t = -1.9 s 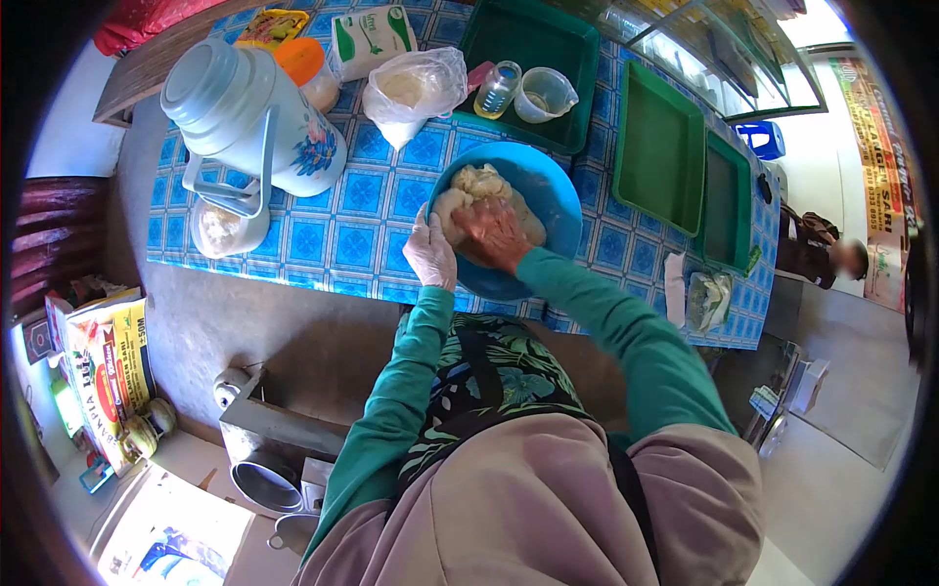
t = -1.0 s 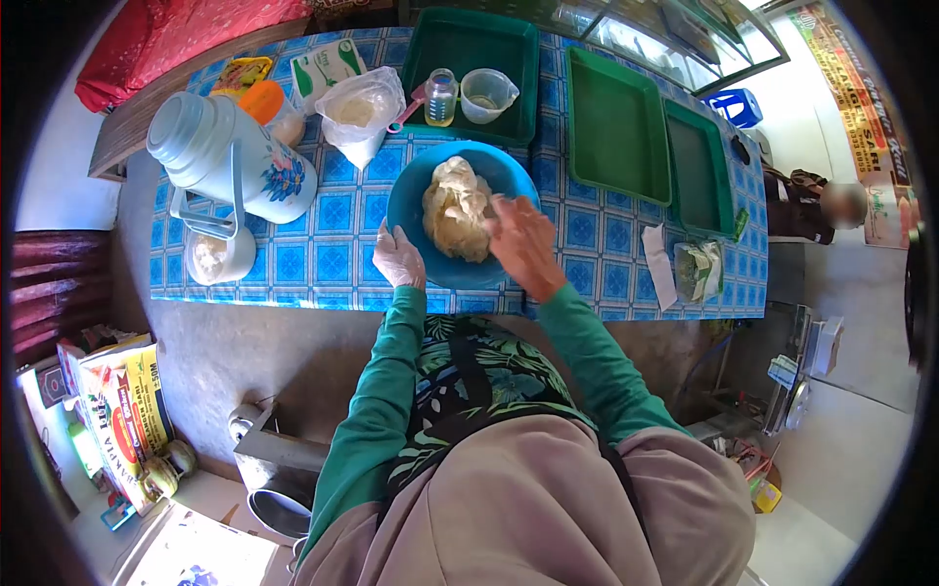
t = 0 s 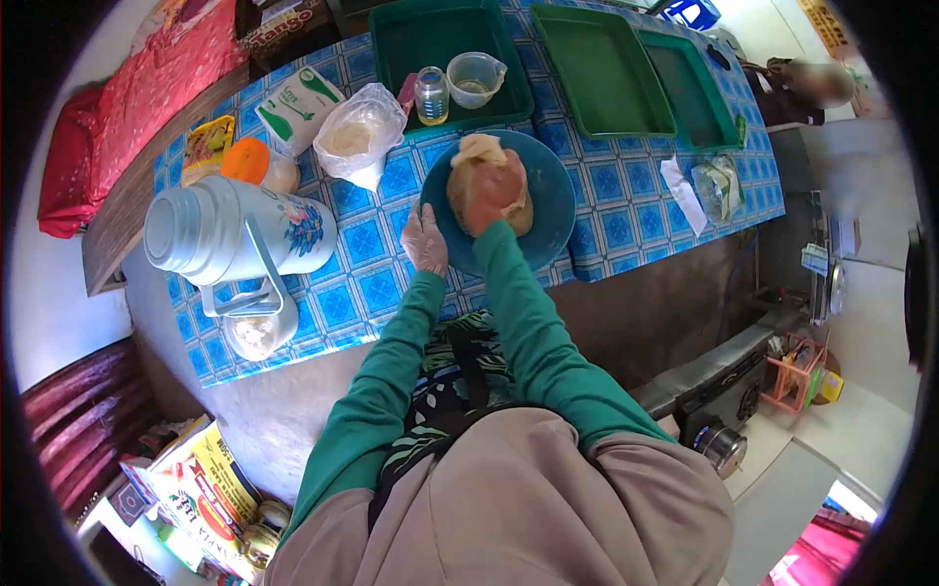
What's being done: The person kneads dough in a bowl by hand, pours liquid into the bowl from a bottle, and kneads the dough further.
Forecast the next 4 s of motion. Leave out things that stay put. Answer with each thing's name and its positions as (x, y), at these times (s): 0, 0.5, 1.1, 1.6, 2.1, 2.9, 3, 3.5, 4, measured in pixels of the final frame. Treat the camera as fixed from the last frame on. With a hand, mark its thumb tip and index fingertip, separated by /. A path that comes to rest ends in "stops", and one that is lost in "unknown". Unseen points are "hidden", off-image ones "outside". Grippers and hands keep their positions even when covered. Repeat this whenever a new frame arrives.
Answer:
lump of pale dough: (489, 185) (495, 192) (490, 171) (493, 207) (498, 206) (498, 206) (498, 206) (486, 199) (480, 207)
left hand: (426, 205)/(420, 198) (436, 168)/(428, 154) (434, 193)/(424, 189) (437, 186)/(421, 165) (447, 170)/(460, 137) (475, 201)/(468, 195) (476, 212)/(466, 200) (437, 217)/(420, 196) (428, 214)/(417, 204)
right hand: (480, 164)/(493, 151) (494, 221)/(467, 197) (509, 145)/(509, 138) (509, 226)/(499, 185) (675, 385)/(669, 381) (683, 422)/(682, 424) (695, 351)/(689, 350) (508, 208)/(482, 190) (489, 201)/(491, 197)

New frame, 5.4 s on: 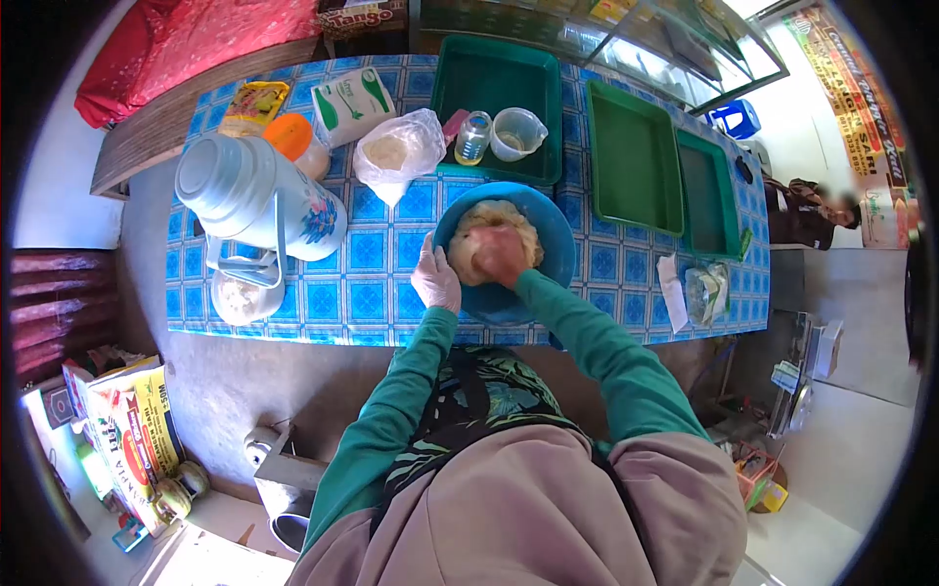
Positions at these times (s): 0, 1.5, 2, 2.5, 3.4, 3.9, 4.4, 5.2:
lump of pale dough: (494, 243) (497, 242) (498, 242) (516, 242) (501, 259) (490, 253) (523, 269) (500, 268)
right hand: (479, 251)/(477, 244) (478, 279)/(474, 257) (474, 265)/(469, 246) (507, 230)/(522, 214) (532, 282)/(520, 269) (479, 265)/(468, 242) (553, 280)/(538, 262) (518, 296)/(511, 272)

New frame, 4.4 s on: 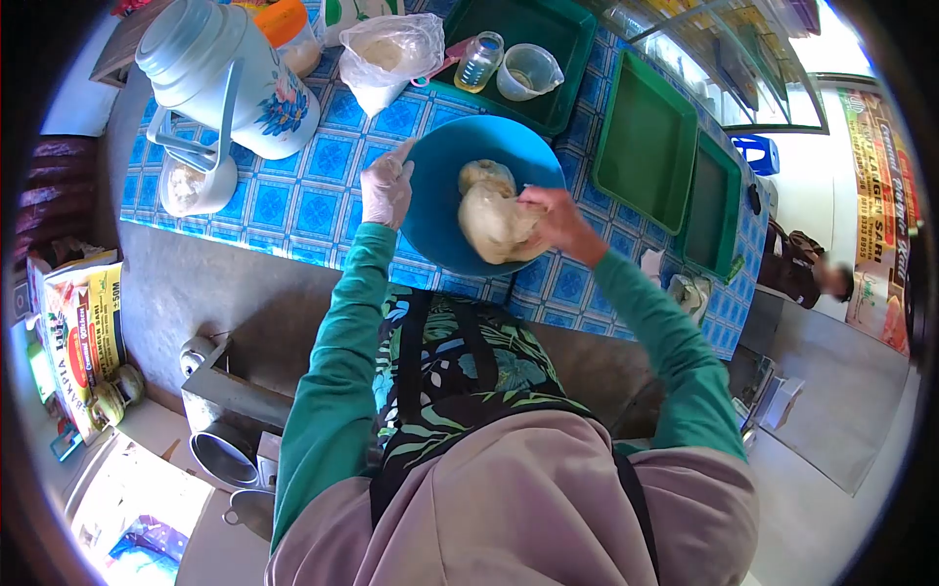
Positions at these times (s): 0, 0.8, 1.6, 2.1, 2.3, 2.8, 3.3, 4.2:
lump of pale dough: (496, 214) (471, 202) (472, 202) (476, 200) (472, 196) (474, 201) (478, 182) (485, 198)
right hand: (527, 233)/(514, 208) (480, 237)/(479, 207) (495, 160)/(490, 152) (489, 251)/(459, 227) (450, 232)/(422, 218) (462, 245)/(454, 230) (477, 207)/(491, 189) (470, 235)/(478, 197)

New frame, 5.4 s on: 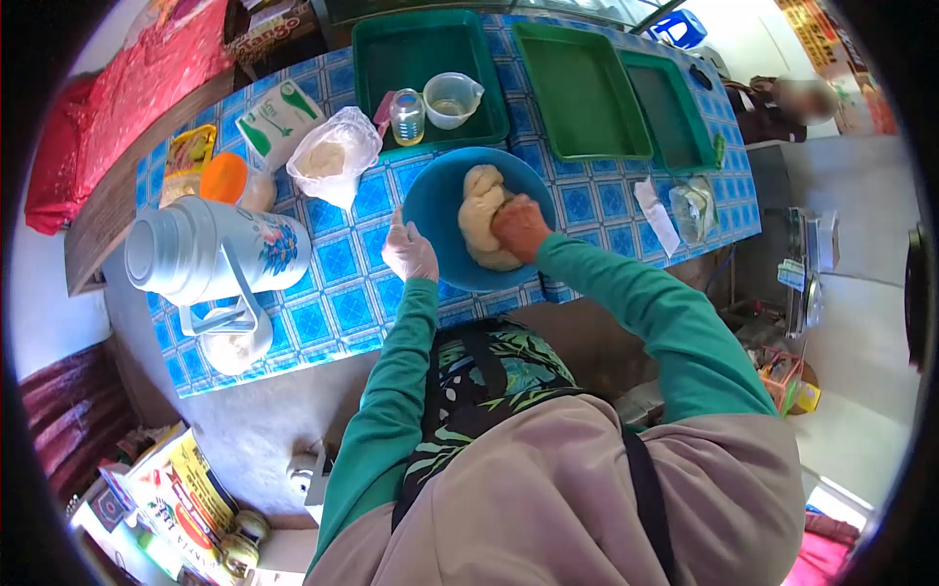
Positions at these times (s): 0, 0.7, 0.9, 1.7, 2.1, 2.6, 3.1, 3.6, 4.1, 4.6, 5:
lump of pale dough: (490, 218) (465, 213) (463, 206) (467, 218) (466, 210) (466, 211) (479, 230) (479, 230) (479, 230) (464, 211) (466, 208)
small clear bottle of oil: (408, 117) (408, 117) (408, 117) (408, 117) (406, 112) (409, 108) (446, 199) (434, 209) (431, 204) (401, 166) (401, 107)
left hand: (410, 227)/(396, 210) (410, 228)/(397, 210) (411, 226)/(399, 208) (422, 175)/(392, 160) (436, 123)/(388, 100) (423, 110)/(398, 97) (443, 222)/(425, 178) (441, 227)/(446, 190) (435, 213)/(446, 185) (423, 181)/(393, 150) (428, 116)/(391, 94)
right hand: (507, 224)/(508, 221) (485, 221)/(476, 187) (455, 239)/(436, 196) (498, 209)/(497, 217) (479, 232)/(479, 214) (472, 223)/(474, 219) (502, 207)/(495, 188) (476, 215)/(469, 212) (478, 221)/(468, 208) (465, 248)/(448, 235) (439, 227)/(442, 229)

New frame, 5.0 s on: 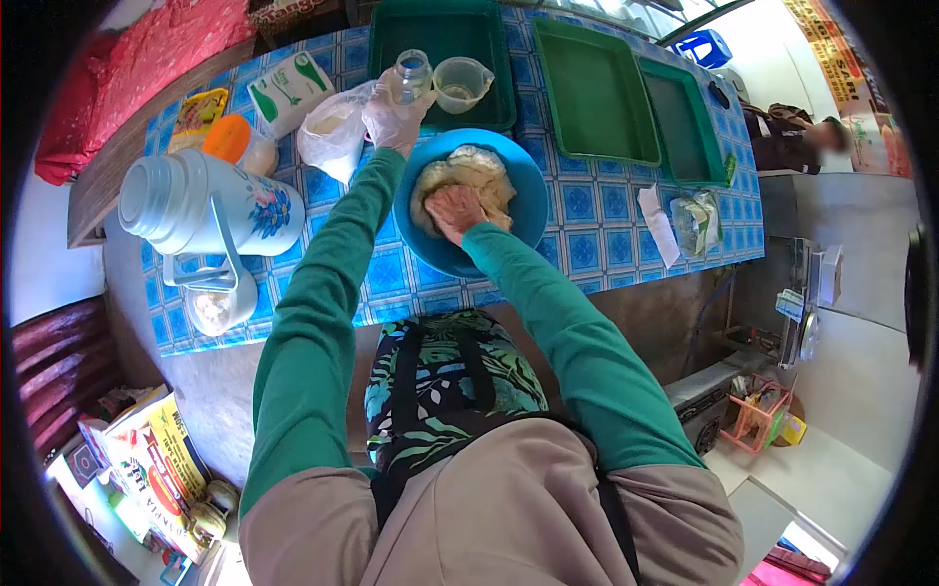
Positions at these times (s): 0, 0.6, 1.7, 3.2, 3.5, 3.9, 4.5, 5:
lump of pale dough: (462, 192) (458, 198) (462, 205) (446, 198) (455, 221) (454, 184) (446, 218) (452, 201)
left hand: (433, 94)/(399, 70) (436, 105)/(408, 81) (402, 216)/(392, 208) (400, 208)/(394, 199) (395, 201)/(390, 197) stops
right hand: (434, 209)/(437, 211) (470, 218)/(467, 183) (478, 256)/(478, 246) (456, 200)/(460, 188) (478, 244)/(461, 228) (433, 217)/(436, 211) (444, 221)/(430, 204) (433, 221)/(434, 219)

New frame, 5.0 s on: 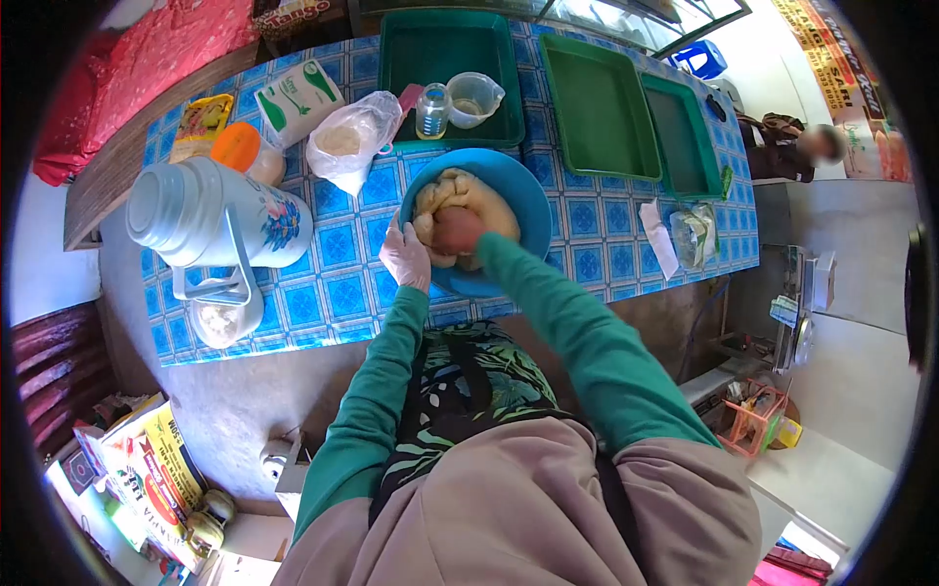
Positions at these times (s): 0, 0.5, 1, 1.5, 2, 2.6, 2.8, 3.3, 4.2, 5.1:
lump of pale dough: (465, 217) (460, 218) (457, 245) (460, 210) (453, 209) (485, 210) (484, 212) (468, 216) (454, 227) (460, 210)
right hand: (444, 236)/(445, 234) (452, 223)/(462, 226) (457, 257)/(455, 240) (436, 230)/(435, 221) (458, 235)/(427, 230) (494, 207)/(489, 191) (495, 225)/(492, 217) (484, 216)/(478, 198) (476, 242)/(459, 231) (452, 230)/(449, 224)

